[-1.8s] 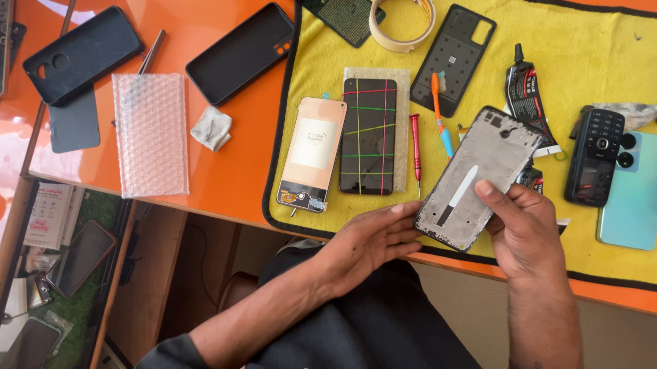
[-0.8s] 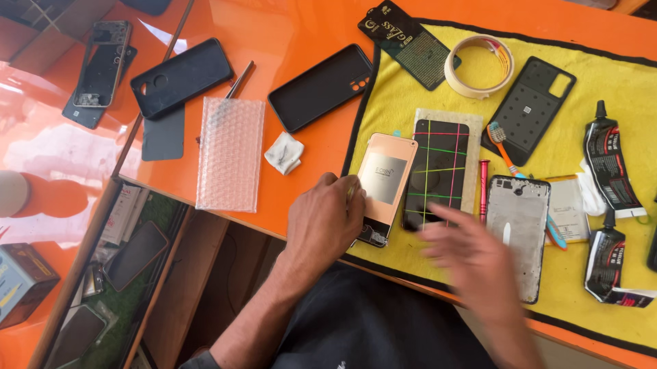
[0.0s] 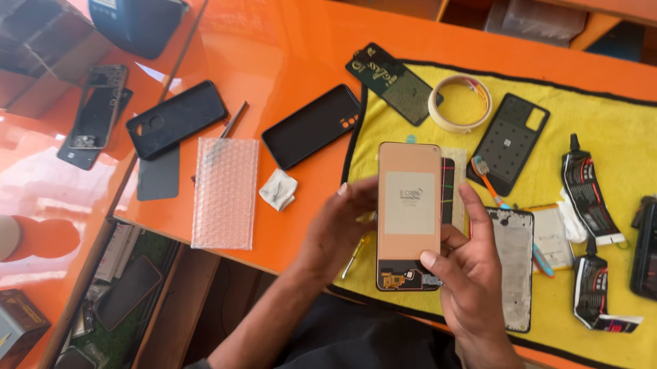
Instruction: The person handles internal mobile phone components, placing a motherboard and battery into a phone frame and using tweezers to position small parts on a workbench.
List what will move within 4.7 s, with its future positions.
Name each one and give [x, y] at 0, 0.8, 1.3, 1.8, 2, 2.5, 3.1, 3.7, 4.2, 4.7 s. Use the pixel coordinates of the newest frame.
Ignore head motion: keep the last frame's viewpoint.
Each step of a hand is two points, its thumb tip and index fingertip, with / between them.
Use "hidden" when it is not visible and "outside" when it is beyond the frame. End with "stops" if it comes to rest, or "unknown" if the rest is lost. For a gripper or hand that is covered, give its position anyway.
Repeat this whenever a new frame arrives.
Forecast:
replacement phone screen with copper back: [409, 216] [408, 286] [402, 274] [351, 186] [337, 174] [339, 185] [346, 200] [397, 234] [477, 257] [547, 271]
clear protective film: hidden hidden hidden [436, 289] [458, 244] [504, 154] [492, 159] [490, 149] stops
left hand: [343, 191]/[381, 185] [386, 201]/[463, 269] [378, 195]/[460, 239] [295, 144]/[389, 133] [277, 137]/[370, 117] [289, 131]/[390, 128] [296, 138]/[409, 149] [341, 159]/[462, 198] [442, 273]/[503, 155] [571, 220]/outside
right hand: [426, 257]/[459, 189] [431, 231]/[416, 203] [415, 233]/[409, 223] [476, 325]/[471, 308] [556, 256]/[557, 244] [519, 143]/[535, 113] [493, 134]/[499, 115] [515, 173]/[520, 147] [468, 291]/[510, 179] [627, 317]/[646, 230]

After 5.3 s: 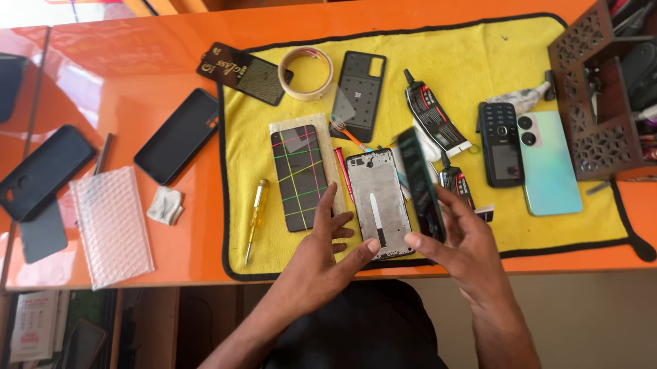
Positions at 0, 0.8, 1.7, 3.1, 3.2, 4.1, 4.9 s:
phone frame with grey metal plate and orange flex cables: [380, 204] [382, 208] [387, 199] [322, 167] [323, 171] [332, 184] [341, 192]
replacement phone screen with copper back: [421, 187] [428, 191] [440, 191] [404, 167] [411, 162] [398, 166] [365, 186]
left hand: [375, 246]/[327, 188] [368, 210]/[361, 195] [359, 190]/[384, 186] [269, 174]/[347, 138] [271, 178]/[350, 141] [282, 195]/[364, 156] [302, 212]/[356, 150]
right hand: [411, 239]/[427, 188] [425, 229]/[425, 187] [435, 234]/[430, 183] [417, 229]/[414, 149] [414, 229]/[416, 160] [416, 244]/[413, 172] [367, 257]/[397, 182]

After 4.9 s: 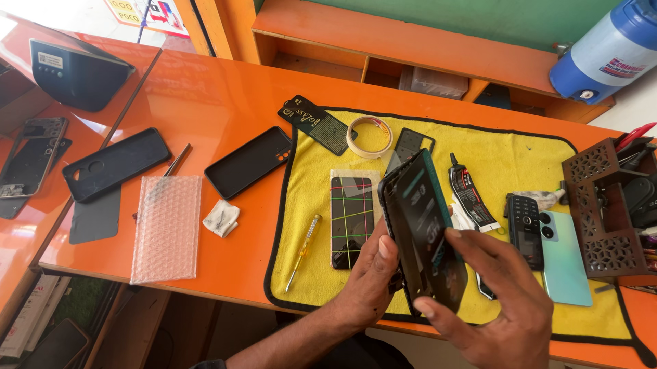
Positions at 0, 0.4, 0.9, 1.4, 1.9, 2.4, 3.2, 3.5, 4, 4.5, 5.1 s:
phone frame with grey metal plate and orange flex cables: [411, 234] [408, 234] [408, 236] [408, 240] [405, 241] [403, 243] [389, 237] [381, 238] [379, 235] [391, 229] [384, 236]
replacement phone screen with copper back: [426, 234] [423, 234] [421, 235] [420, 238] [415, 239] [414, 241] [398, 233] [395, 226] [388, 218] [396, 223] [394, 221]
left hand: [385, 242]/[420, 202] [381, 246]/[420, 207] [383, 250]/[421, 216] [389, 259]/[422, 219] [389, 269]/[425, 226] [392, 278]/[428, 231] [380, 269]/[415, 225] [366, 230]/[410, 214] [340, 192]/[411, 194] [346, 194]/[411, 190] [350, 197]/[411, 195]
right hand: [420, 299]/[455, 236] [410, 296]/[448, 236] [412, 298]/[443, 237] [410, 309]/[439, 240] [404, 312]/[432, 242] [400, 317]/[431, 241] [387, 316]/[417, 236] [384, 300]/[414, 224] [408, 289]/[418, 256] [385, 296]/[393, 269] [397, 293]/[425, 242]

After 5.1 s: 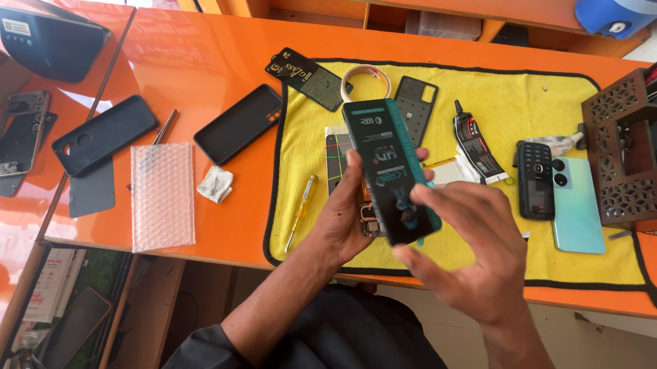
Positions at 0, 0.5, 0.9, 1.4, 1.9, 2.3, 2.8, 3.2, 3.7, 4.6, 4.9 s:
phone frame with grey metal plate and orange flex cables: [382, 190] [400, 170] [416, 179] [395, 190] [501, 197] [510, 211] [503, 204] [481, 200] [473, 199] [449, 215] [385, 239]
replacement phone screen with copper back: [391, 171] [406, 170] hidden hidden hidden hidden hidden hidden hidden hidden hidden
black phone wrapped in coloured rubber bands: [337, 166] [337, 166] [337, 166] [337, 166] [337, 166] [352, 174] [330, 158] [309, 148] stops
bubble wrap pad: [349, 125] [349, 125] [349, 125] [349, 125] [349, 125] [380, 169] [354, 166] [327, 162] stops
clear bubble wrap sleeve: [163, 197] [163, 197] [163, 197] [163, 197] [163, 197] [163, 197] [163, 197] [163, 197] [155, 198] [347, 225] [347, 225]
yellow-handled screwdriver: [301, 210] [301, 210] [301, 210] [301, 210] [301, 210] [301, 210] [251, 190] [217, 177] [253, 154] stops
left hand: [344, 150]/[411, 144] [406, 165]/[393, 138] [418, 173]/[398, 170] [360, 184]/[361, 164] [347, 189]/[333, 164] [374, 232]/[370, 168] [332, 225]/[349, 207] [266, 208]/[297, 195] [181, 209]/[126, 190] [356, 213]/[359, 187] [304, 208]/[310, 171]
right hand: [395, 244]/[423, 190] [405, 202]/[417, 184] [440, 207]/[437, 193] [432, 215]/[417, 200] [538, 231]/[516, 222] [541, 248]/[525, 231] [525, 237]/[507, 220] [511, 235]/[493, 216] [504, 230]/[488, 211] [491, 237]/[483, 224] [418, 232]/[405, 227]

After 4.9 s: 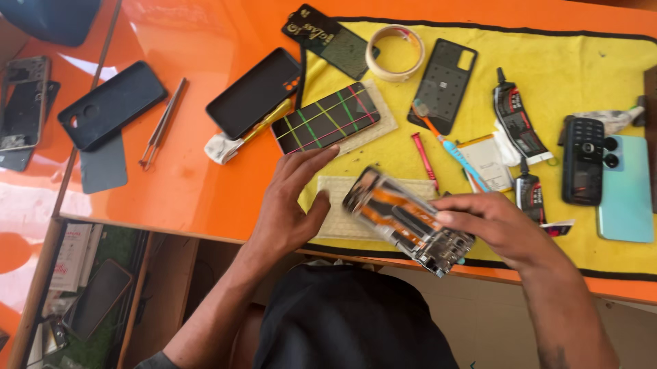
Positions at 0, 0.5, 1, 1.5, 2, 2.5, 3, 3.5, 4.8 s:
phone frame with grey metal plate and orange flex cables: [409, 220] [383, 207] [383, 207] [386, 208] [386, 210] [386, 209] [376, 205] stops
crumpled white cloth: [221, 149] [221, 149] [221, 149] [221, 149] [221, 149] [221, 149] [221, 149] [231, 140] [520, 192]
left hand: [324, 191]/[331, 150] [341, 242]/[335, 178] [334, 236]/[338, 178] [332, 235]/[341, 177] [332, 235]/[342, 178] [335, 234]/[342, 177] [333, 241]/[340, 179] [225, 160]/[220, 148] [372, 200]/[373, 181]
right hand: [447, 216]/[431, 208] [403, 189]/[397, 181] [416, 221]/[417, 179] [415, 239]/[429, 166] [415, 242]/[436, 166] [418, 242]/[433, 175] [476, 229]/[491, 210] [591, 229]/[553, 240] [538, 192]/[521, 203]

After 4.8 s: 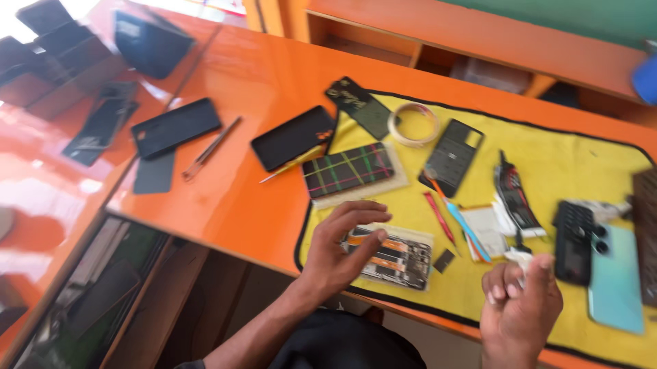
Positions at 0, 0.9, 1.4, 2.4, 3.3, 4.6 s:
crumpled white cloth: [520, 262] [488, 232] [375, 203] [288, 209] stops
clear plastic bottle with dark cap: hidden hidden hidden [220, 239] [195, 186] [198, 184]
left hand: [382, 234]/[386, 218] [116, 235]/[100, 221] [118, 245]/[81, 229] [247, 230]/[260, 181] [237, 195]/[266, 165] [238, 193]/[266, 168]
right hand: [536, 262]/[519, 272] [508, 220]/[490, 231] [412, 188]/[375, 177] [393, 139]/[343, 132] [450, 156]/[387, 139] [440, 162]/[386, 145]

